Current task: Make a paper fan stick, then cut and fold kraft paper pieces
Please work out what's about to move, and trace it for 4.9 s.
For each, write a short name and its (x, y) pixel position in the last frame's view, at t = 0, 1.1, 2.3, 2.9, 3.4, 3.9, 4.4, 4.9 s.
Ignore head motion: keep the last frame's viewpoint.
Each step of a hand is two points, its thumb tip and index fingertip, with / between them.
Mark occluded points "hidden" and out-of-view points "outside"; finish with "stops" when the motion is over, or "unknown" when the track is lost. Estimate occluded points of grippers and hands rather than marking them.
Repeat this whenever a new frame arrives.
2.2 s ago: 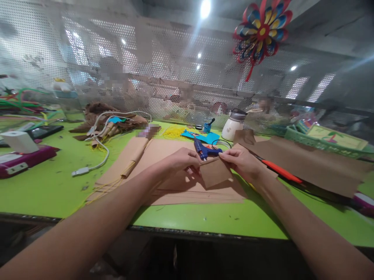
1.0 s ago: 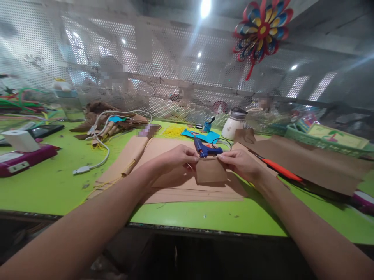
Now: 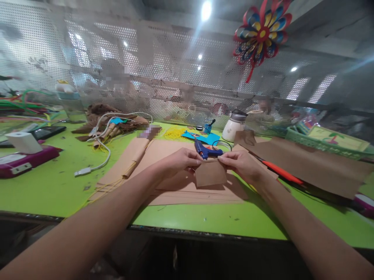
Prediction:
small folded kraft paper piece: (210, 173) (213, 181) (204, 188) (202, 183) (202, 187) (200, 187) (196, 182) (205, 176)
right hand: (219, 160)/(219, 165) (219, 171)/(216, 174) (209, 177)/(209, 183) (214, 179)/(212, 183) (213, 180)/(212, 183) (211, 183)/(214, 186) (210, 178)/(209, 181) (212, 166)/(215, 173)

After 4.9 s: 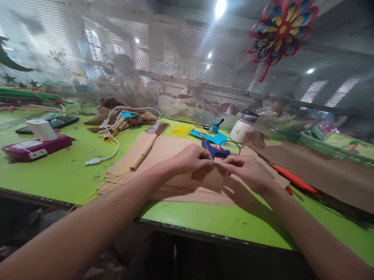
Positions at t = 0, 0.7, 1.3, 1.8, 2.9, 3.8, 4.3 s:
small folded kraft paper piece: (213, 174) (212, 174) (216, 173) (219, 178) (235, 190) (214, 187) (216, 188)
left hand: (216, 164)/(210, 170) (211, 165)/(210, 171) (208, 167)/(207, 171) (212, 171)/(207, 171) (226, 180)/(224, 182) (208, 174)/(209, 179) (210, 176)/(211, 179)
right hand: (220, 165)/(223, 173) (221, 166)/(220, 168) (224, 164)/(225, 170) (225, 165)/(225, 168) (234, 177)/(228, 175) (218, 178)/(217, 181) (219, 179)/(218, 184)

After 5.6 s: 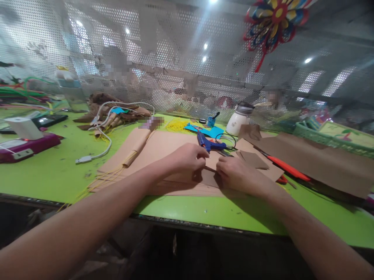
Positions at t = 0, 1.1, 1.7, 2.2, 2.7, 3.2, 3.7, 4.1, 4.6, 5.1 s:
small folded kraft paper piece: (209, 177) (210, 171) (209, 169) (212, 170) (212, 166) (213, 167) (214, 170) stops
left hand: (205, 161)/(208, 164) (211, 162)/(206, 169) (210, 159)/(204, 168) (213, 162)/(206, 169) (208, 159)/(198, 169) (206, 159)/(201, 166) (213, 162)/(206, 170) (215, 164)/(208, 171) (211, 167)/(205, 173) (206, 165)/(199, 172)
right hand: (219, 172)/(223, 176) (216, 159)/(218, 168) (217, 160)/(215, 162) (216, 163)/(217, 168) (220, 160)/(219, 164) (221, 159)/(222, 164) (218, 161)/(221, 167) (216, 162)/(220, 170) (215, 163)/(218, 169) (219, 161)/(224, 168)

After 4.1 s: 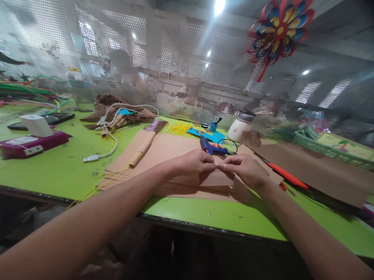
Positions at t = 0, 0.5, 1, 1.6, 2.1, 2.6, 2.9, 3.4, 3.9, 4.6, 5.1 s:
small folded kraft paper piece: (217, 177) (217, 178) (217, 175) (220, 168) (231, 162) (217, 185) (213, 182) (213, 183) (209, 181) (210, 181) (207, 174)
left hand: (218, 167)/(212, 175) (215, 170)/(209, 176) (210, 168)/(203, 175) (210, 162)/(203, 169) (225, 173)/(226, 181) (215, 171)/(214, 173) (205, 171)/(206, 175) (208, 173)/(208, 177) (201, 173)/(201, 177) (205, 172)/(203, 174) (214, 163)/(200, 173)
right hand: (219, 166)/(223, 174) (219, 167)/(221, 173) (223, 165)/(227, 172) (230, 154)/(227, 161) (231, 169)/(226, 169) (218, 175)/(219, 184) (219, 175)/(219, 179) (217, 174)/(214, 180) (215, 176)/(218, 180) (218, 177)/(221, 180) (218, 169)/(217, 173)

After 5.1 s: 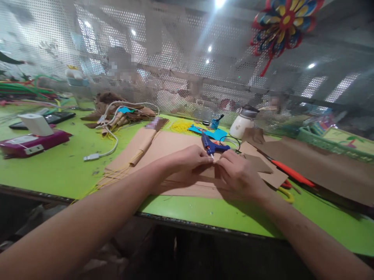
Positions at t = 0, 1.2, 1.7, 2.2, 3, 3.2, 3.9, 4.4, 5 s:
small folded kraft paper piece: (209, 173) (220, 166) (220, 166) (221, 169) (220, 168) (219, 170) (233, 177) (220, 179) (214, 179)
left hand: (216, 162)/(201, 171) (220, 161)/(220, 164) (221, 163)/(217, 170) (217, 165)/(209, 174) (212, 165)/(210, 171) (212, 168)/(208, 173) (223, 176)/(228, 178) (217, 165)/(215, 172) (209, 172)/(212, 175)
right hand: (220, 167)/(219, 172) (229, 160)/(228, 164) (227, 162)/(228, 169) (227, 164)/(229, 169) (232, 160)/(226, 160) (229, 161)/(225, 162) (235, 174)/(226, 168) (223, 173)/(223, 179) (217, 173)/(213, 176)

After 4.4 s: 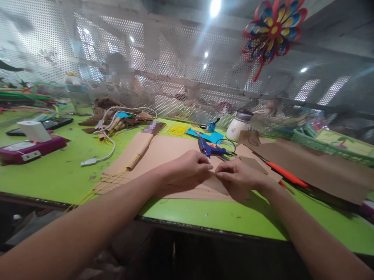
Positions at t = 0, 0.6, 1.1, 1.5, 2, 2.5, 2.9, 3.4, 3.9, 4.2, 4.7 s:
small folded kraft paper piece: (215, 180) (210, 181) (209, 180) (211, 181) (211, 181) (210, 181) (208, 182) (205, 174) (211, 173) (215, 172) (216, 174)
left hand: (212, 167)/(210, 174) (205, 174)/(208, 177) (201, 176)/(202, 181) (199, 177)/(201, 180) (195, 179)/(200, 182) (202, 176)/(200, 179) (205, 178)/(201, 179) (208, 161)/(201, 173) (213, 166)/(204, 175) (216, 171)/(212, 176) (213, 172)/(211, 177)
right hand: (218, 175)/(218, 181) (213, 175)/(209, 178) unknown

